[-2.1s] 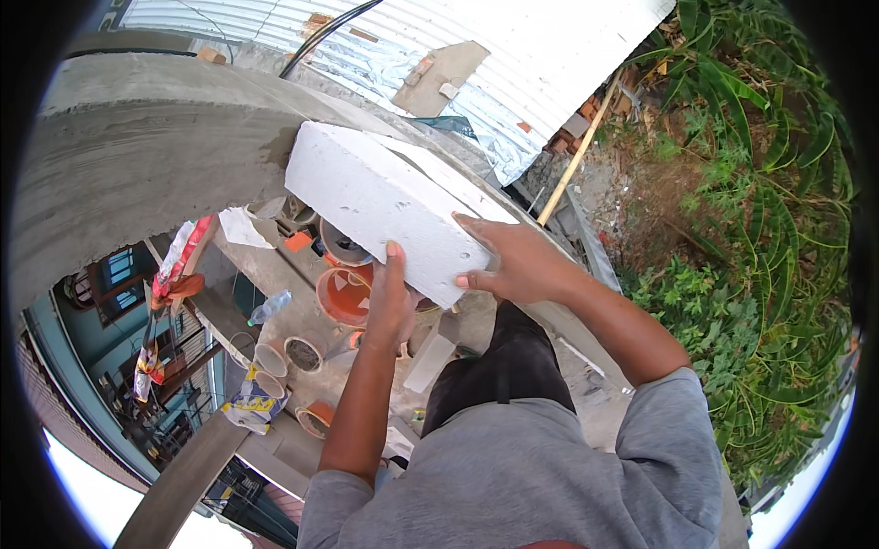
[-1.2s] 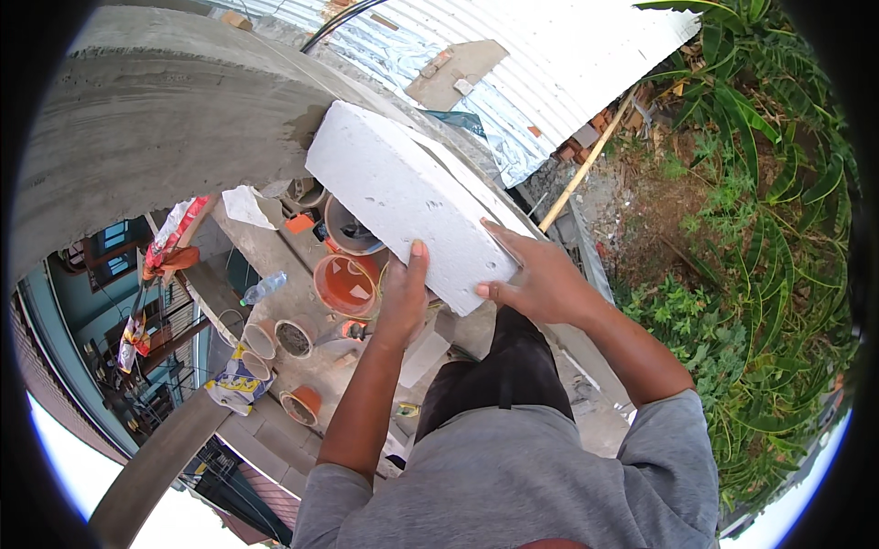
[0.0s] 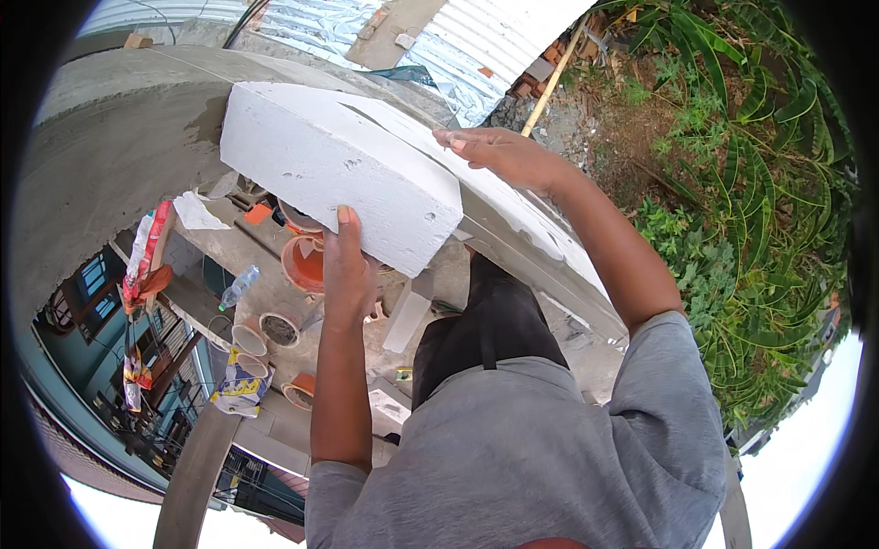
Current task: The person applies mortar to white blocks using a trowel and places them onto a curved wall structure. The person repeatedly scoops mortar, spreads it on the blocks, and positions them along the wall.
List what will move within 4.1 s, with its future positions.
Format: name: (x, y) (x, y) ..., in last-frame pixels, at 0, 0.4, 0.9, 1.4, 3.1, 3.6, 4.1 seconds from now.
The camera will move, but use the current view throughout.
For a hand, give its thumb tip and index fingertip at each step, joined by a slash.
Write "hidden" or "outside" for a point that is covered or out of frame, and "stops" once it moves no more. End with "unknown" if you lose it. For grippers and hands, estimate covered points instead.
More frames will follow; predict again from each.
left hand: (343, 207)/(348, 190) (340, 207)/(347, 192) (355, 220)/(350, 199) unknown
right hand: (452, 144)/(439, 137) (416, 164)/(407, 156) (404, 203)/(404, 169) (228, 38)/(247, 43) (162, 40)/(174, 37) (190, 57)/(201, 65) (148, 49)/(172, 47)

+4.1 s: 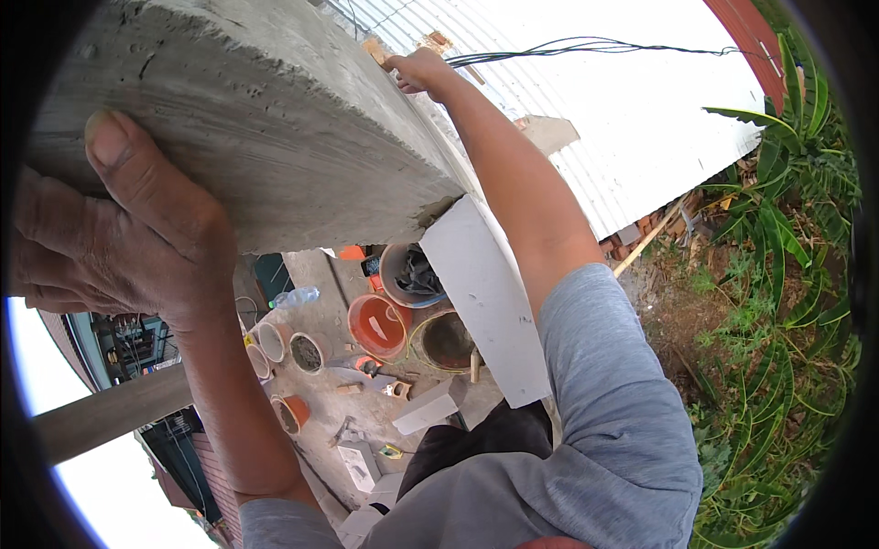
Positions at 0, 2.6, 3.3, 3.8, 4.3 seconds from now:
short pitted white block: (483, 299) (483, 299) (483, 299) (493, 295) (503, 304)
right hand: (383, 61)/(399, 76) (523, 189)/(526, 178) (581, 425)/(594, 414) (528, 450)/(533, 437) (540, 407)/(570, 369)

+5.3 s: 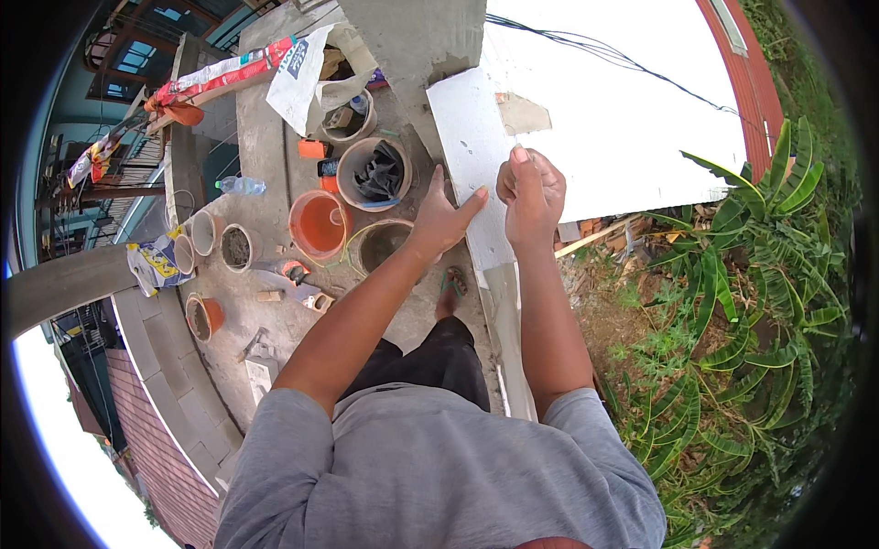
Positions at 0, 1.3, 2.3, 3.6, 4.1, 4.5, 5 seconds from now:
short pitted white block: (474, 151) (488, 173) (487, 198) stops
long white block: hidden (268, 510) (268, 510) (268, 510) (268, 510) (268, 510) (295, 520)
left hand: (485, 193)/(437, 168) (493, 221)/(449, 201) (324, 406)/(329, 406) (366, 414)/(348, 407) (352, 424)/(353, 422) (297, 484)/(289, 480) (327, 537)/outside
right hand: (520, 149)/(523, 188) (463, 129)/(483, 152) (475, 258)/(495, 235) (399, 257)/(417, 254) (420, 349)/(423, 342) (398, 328)/(414, 331) (324, 433)/(328, 422)

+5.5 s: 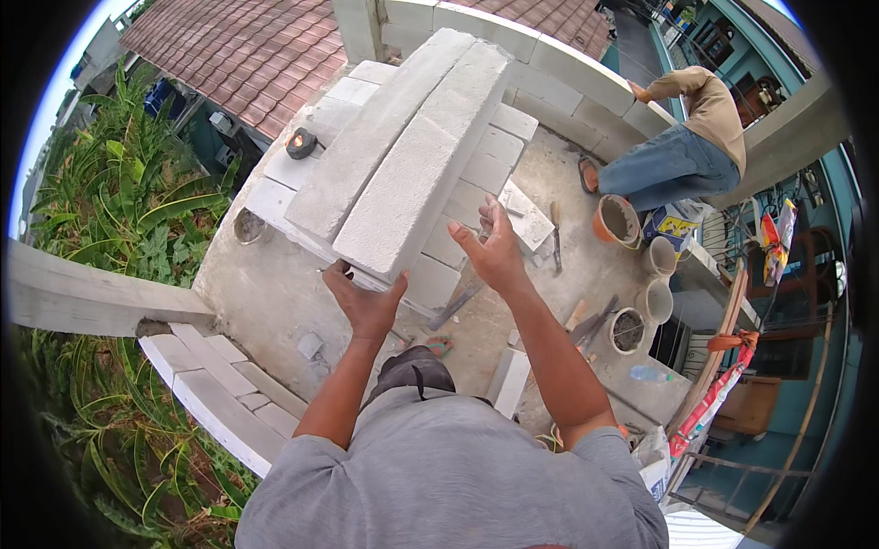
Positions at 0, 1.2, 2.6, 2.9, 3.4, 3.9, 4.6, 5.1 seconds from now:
long white block: (423, 158) (466, 176) (460, 352) (435, 359) (438, 372) (461, 384) (454, 379) (448, 374)
wooden-handled trowel: (508, 457) (508, 457) (508, 457) (508, 457) (508, 457) (508, 457) (524, 448) (518, 431)
left hand: (404, 274)/(347, 260) (381, 261)/(427, 278) (455, 326)/(419, 342) (464, 343)/(425, 342) (479, 384)/(450, 358) (496, 412)/(503, 374) (480, 394)/(510, 381) (481, 389)/(506, 372)
right hand: (453, 227)/(491, 202) (454, 105)/(510, 82) (514, 347)/(512, 360) (477, 373)/(469, 380) (471, 393)/(461, 385) (489, 419)/(489, 424) (517, 454)/(513, 458) (517, 440)/(512, 443)

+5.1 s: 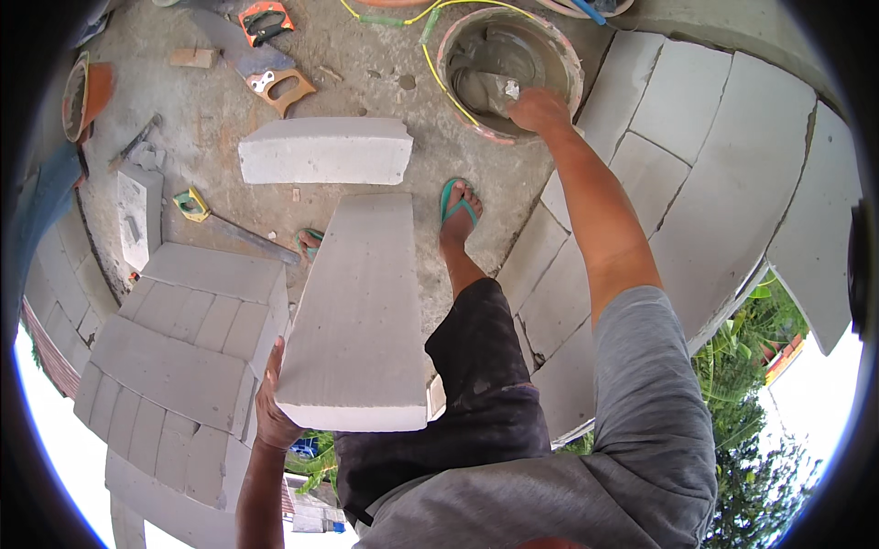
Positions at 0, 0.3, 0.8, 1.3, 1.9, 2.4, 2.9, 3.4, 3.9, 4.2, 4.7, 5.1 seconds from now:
long white block: (357, 316) (365, 318) (406, 358) (435, 401) (442, 386) (415, 363) (373, 369) (351, 343) (356, 327) (356, 311) (325, 290) outside
wooden-handled trowel: (494, 93) (498, 94) (567, 119) (529, 397) (505, 375) (507, 346) (565, 370) (546, 130) (495, 45) stops
left hand: (324, 395)/(278, 345) (337, 400)/(301, 352) (378, 424)/(347, 391) (408, 414)/(392, 363) (402, 403)/(386, 346) (378, 391)/(358, 331) (345, 395)/(306, 325) (321, 393)/(271, 309) (319, 384)/(277, 310) (302, 335)/(282, 270) (257, 259)/(278, 238) unknown
right hand: (514, 104)/(525, 107) (522, 112)/(532, 130) (585, 164)/(583, 189) (554, 448)/(559, 444) (521, 398)/(536, 391) (525, 357)/(537, 350) (530, 393)/(524, 392) (523, 156)/(539, 154) (478, 105)/(494, 87) (425, 294)/(425, 233) (393, 288)/(420, 240) outside

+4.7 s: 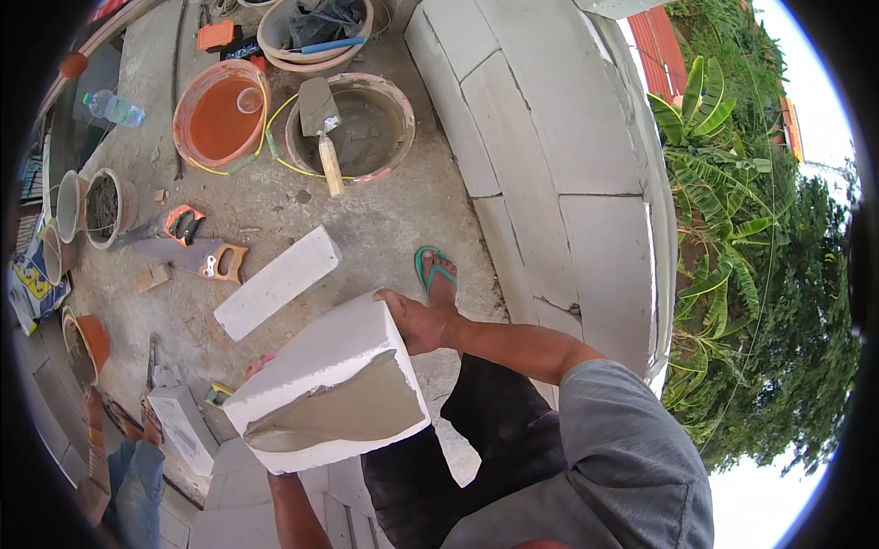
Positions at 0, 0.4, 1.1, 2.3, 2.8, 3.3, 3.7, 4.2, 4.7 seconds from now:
long white block: (330, 384) outside (853, 287) (727, 127) (720, 131) (717, 126) (718, 126) (740, 80) (756, 220)
right hand: (388, 352)/(376, 298) outside/(668, 497) (796, 468)/(841, 365) (778, 272)/(790, 201) (779, 268)/(784, 201) (773, 262)/(780, 194) (768, 265)/(778, 195) (781, 214)/(789, 163) (727, 384)/(719, 375)

